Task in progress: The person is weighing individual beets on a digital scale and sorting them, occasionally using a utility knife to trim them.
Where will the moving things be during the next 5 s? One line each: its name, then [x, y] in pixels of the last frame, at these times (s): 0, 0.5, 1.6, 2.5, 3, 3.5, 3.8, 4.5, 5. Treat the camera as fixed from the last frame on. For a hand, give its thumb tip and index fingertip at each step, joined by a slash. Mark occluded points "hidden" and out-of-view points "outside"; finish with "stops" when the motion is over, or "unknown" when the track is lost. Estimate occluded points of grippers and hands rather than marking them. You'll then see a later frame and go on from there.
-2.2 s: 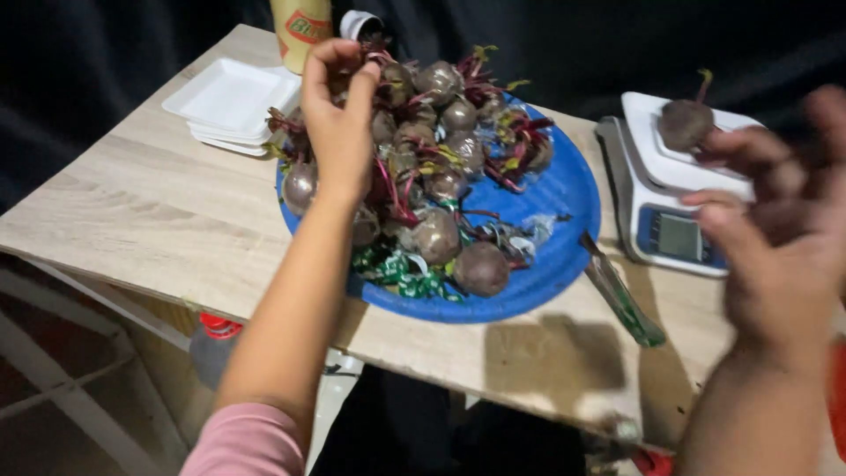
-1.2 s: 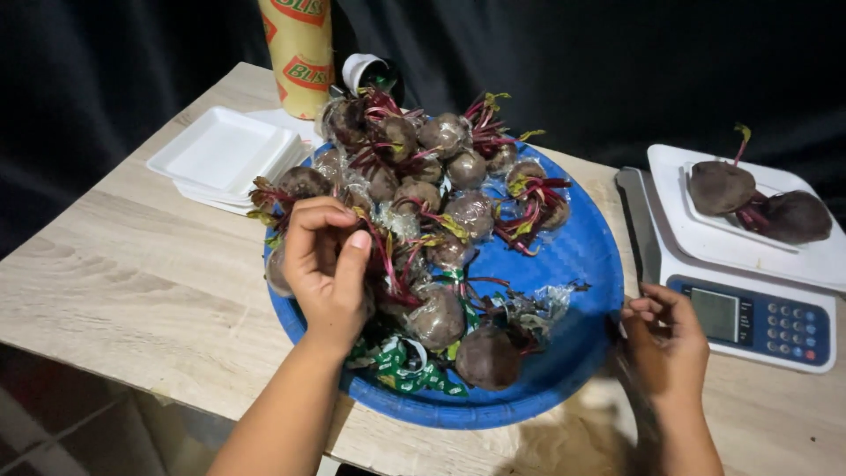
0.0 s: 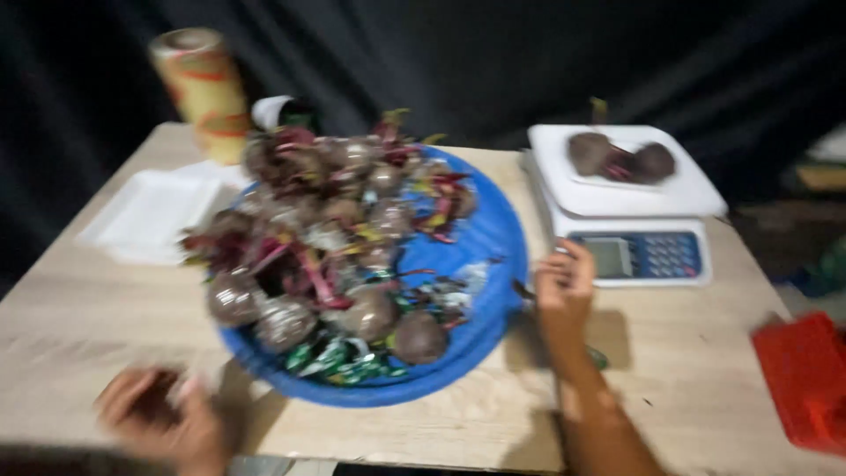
round blue tray: [370, 271] [370, 271] [370, 271] [370, 271] [378, 262] [366, 281] [366, 285] [381, 291] [382, 268]
green utility knife: [571, 333] [571, 333] [571, 333] [571, 333] [571, 333] [571, 333] [544, 354] [539, 435] [594, 392]
left hand: [193, 373]/[148, 385] [180, 395]/[144, 397] [187, 387]/[166, 388] [214, 391]/[175, 398] [268, 404]/[242, 398] [204, 400]/[179, 397] [218, 409]/[183, 405] [199, 401]/[154, 392] [183, 348]/[134, 354]
right hand: [545, 272]/[562, 240] [505, 278]/[510, 255] [516, 283]/[523, 260] [531, 343]/[531, 276] [524, 273]/[553, 239] [502, 311]/[527, 293] [513, 297]/[556, 266] [517, 399]/[526, 380] [560, 383]/[562, 320]

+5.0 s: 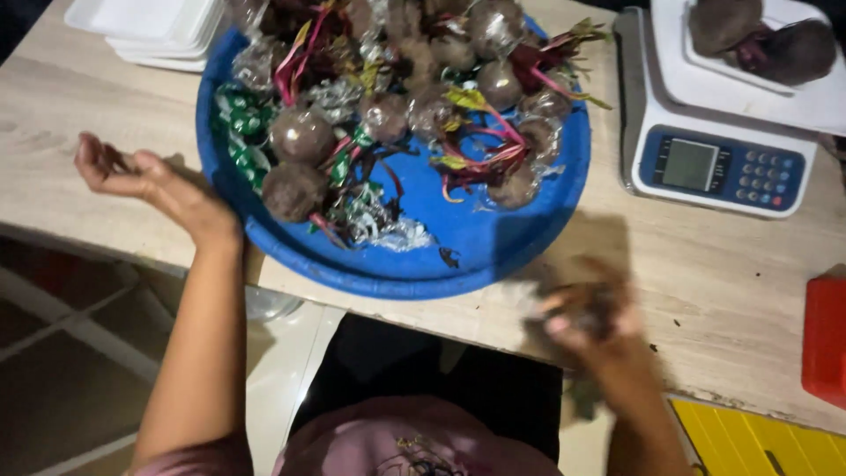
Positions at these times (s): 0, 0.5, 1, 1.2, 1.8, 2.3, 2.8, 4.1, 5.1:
green utility knife: [582, 346] [724, 286] [714, 285] stops
plastic-wrapped beet with long pink stem: [496, 24] [496, 24] [496, 24] [496, 24] [496, 24] [496, 24] [494, 20] [434, 230] [430, 206]
left hand: [139, 159]/[84, 149] [129, 187]/[112, 177] [147, 204]/[139, 196] [149, 207]/[142, 199] [167, 214]/[157, 195] [181, 230]/[176, 207] [187, 212]/[162, 181] [201, 218]/[179, 201] [215, 219]/[188, 215]
right hand: [549, 326]/[580, 261] [687, 259]/[745, 217] [721, 269]/[788, 229] [718, 260]/[779, 229] [770, 245]/[793, 242] [549, 44]/[557, 7] [477, 52]/outside [432, 266]/[416, 209] [548, 162]/[543, 132]

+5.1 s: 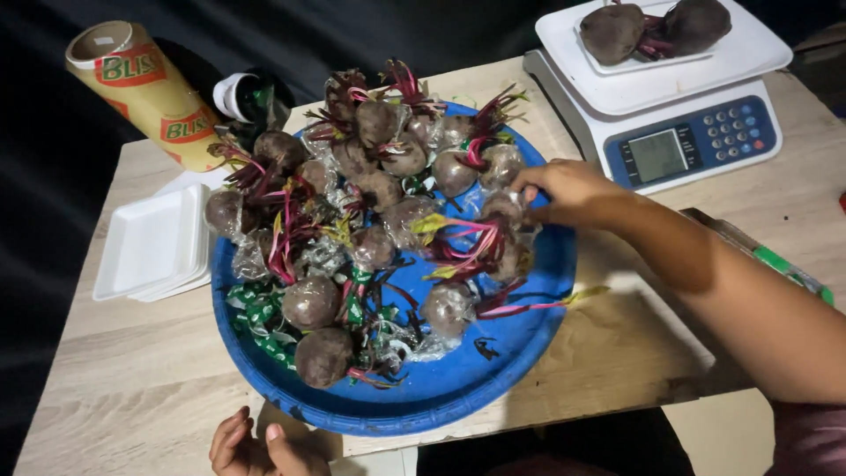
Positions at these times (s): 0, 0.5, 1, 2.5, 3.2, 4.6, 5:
plastic-wrapped beet with leafy stems: [455, 172] [455, 172] [455, 172] [449, 164] hidden [479, 269] [644, 206]
small plastic-wrapped beet: [502, 212] [503, 219] [491, 213] [483, 234] stops
strip of green tape: [477, 152] [477, 152] [477, 152] hidden hidden [477, 209] [700, 170]
left hand: [269, 425]/[246, 432] [273, 422]/[247, 425] [271, 419]/[252, 423] [268, 420]/[246, 417] [338, 419]/[283, 395] [517, 337]/[449, 224] [672, 252]/[602, 162]
right hand: [532, 220]/[514, 196] [547, 232]/[486, 196] [502, 232]/[488, 199] [447, 207]/[434, 155] unknown

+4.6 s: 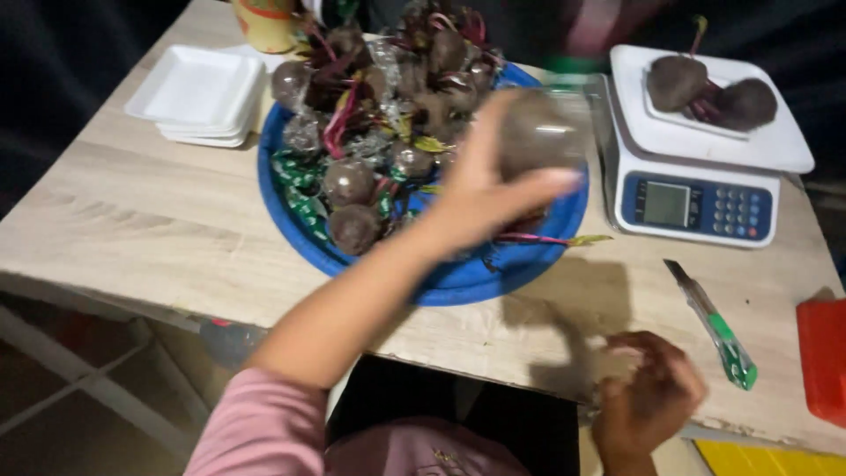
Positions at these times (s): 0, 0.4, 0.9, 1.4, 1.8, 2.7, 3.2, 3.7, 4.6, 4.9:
green utility knife: [711, 324] [711, 324] [711, 324] hidden hidden [809, 220] [634, 91] [559, 133] [462, 146] [465, 138]
plastic-wrapped beet with leafy stems: [542, 135] [672, 134] [481, 131] [466, 152] [450, 136] [437, 138] [450, 128] [439, 134] stops
strip of green tape: [571, 66] [724, 104] [490, 87] [474, 116] [452, 97] [427, 95] [443, 97] [445, 107] [457, 107] [452, 105]
left hand: [562, 182]/[530, 93] [679, 176]/[657, 80] [499, 160]/[473, 94] [471, 186]/[471, 143] [448, 147]/[445, 116] [438, 128]/[449, 122] [458, 139]/[430, 103] [477, 144]/[427, 112] [479, 158]/[441, 102] [479, 153]/[433, 102]
right hand: [612, 377]/[659, 349] [249, 428]/[229, 296] [616, 254]/[685, 177] [606, 148]/[640, 98] [562, 163]/[571, 128] [800, 199]/[790, 203] [698, 78]/[687, 36] [619, 89]/[623, 56] [486, 150]/[475, 120] [486, 143]/[473, 114]

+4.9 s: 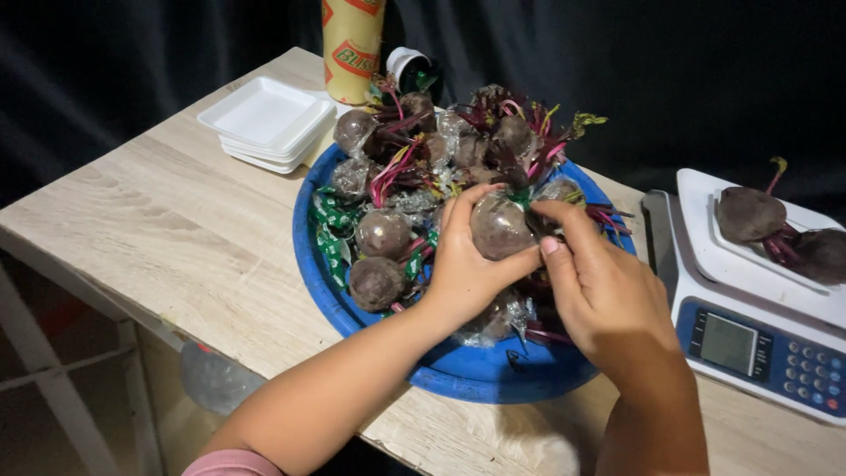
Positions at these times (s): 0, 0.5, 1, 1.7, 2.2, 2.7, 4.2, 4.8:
green utility knife: [547, 234] [601, 286] [584, 207] hidden hidden [659, 251] [572, 233] [586, 259]
plastic-wrapped beet with leafy stems: [502, 226] [498, 223] [506, 227] [511, 223] [493, 230] [539, 287] [504, 227] [494, 217]
strip of green tape: [520, 196] [513, 183] [507, 185] [525, 183] [525, 193] [587, 289] [524, 210] [521, 182]
left hand: [538, 250]/[498, 189] [532, 243]/[504, 200] [534, 237]/[520, 216] [524, 237]/[495, 196] [461, 194]/[532, 231] [549, 287]/[541, 272] [537, 250]/[494, 197] [508, 213]/[499, 218]
right hand: [552, 243]/[539, 209] [543, 234]/[531, 195] [584, 221]/[578, 181] [567, 224]/[549, 192] [588, 211]/[567, 183] [665, 251]/[642, 225] [561, 226]/[542, 194] [557, 213]/[544, 181]

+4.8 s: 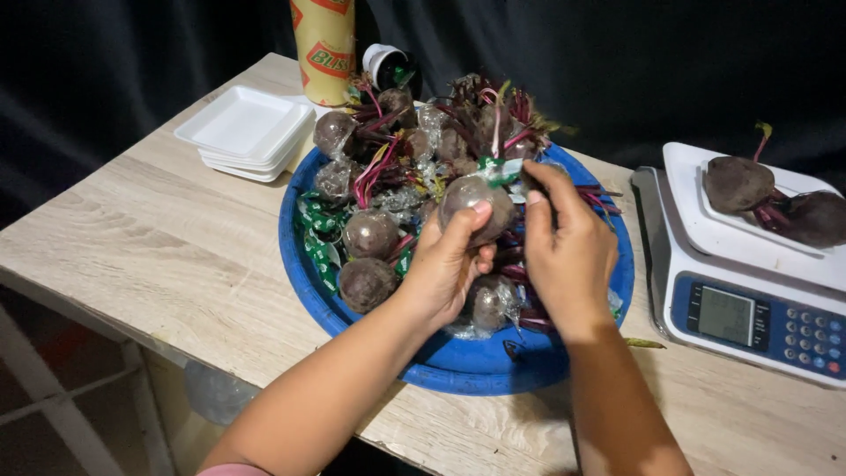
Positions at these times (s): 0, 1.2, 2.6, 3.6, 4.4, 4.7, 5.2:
green utility knife: [568, 245] [724, 167] hidden [558, 258] hidden hidden hidden
plastic-wrapped beet with leafy stems: [476, 209] [498, 225] [527, 198] [510, 224] [466, 190] [466, 196] [475, 195]
strip of green tape: [500, 171] [682, 175] [563, 312] stops
left hand: [489, 203]/[482, 209] [521, 244]/[499, 198] [493, 206]/[487, 186] [467, 203]/[471, 196] [476, 195]/[448, 176] [489, 204]/[443, 173] [506, 214]/[451, 169]
right hand: [537, 199]/[522, 168] [744, 209]/[739, 163] [504, 230]/[540, 162] [529, 236]/[517, 192] [261, 407]/[280, 291] outside/[152, 443] outside/[140, 447]

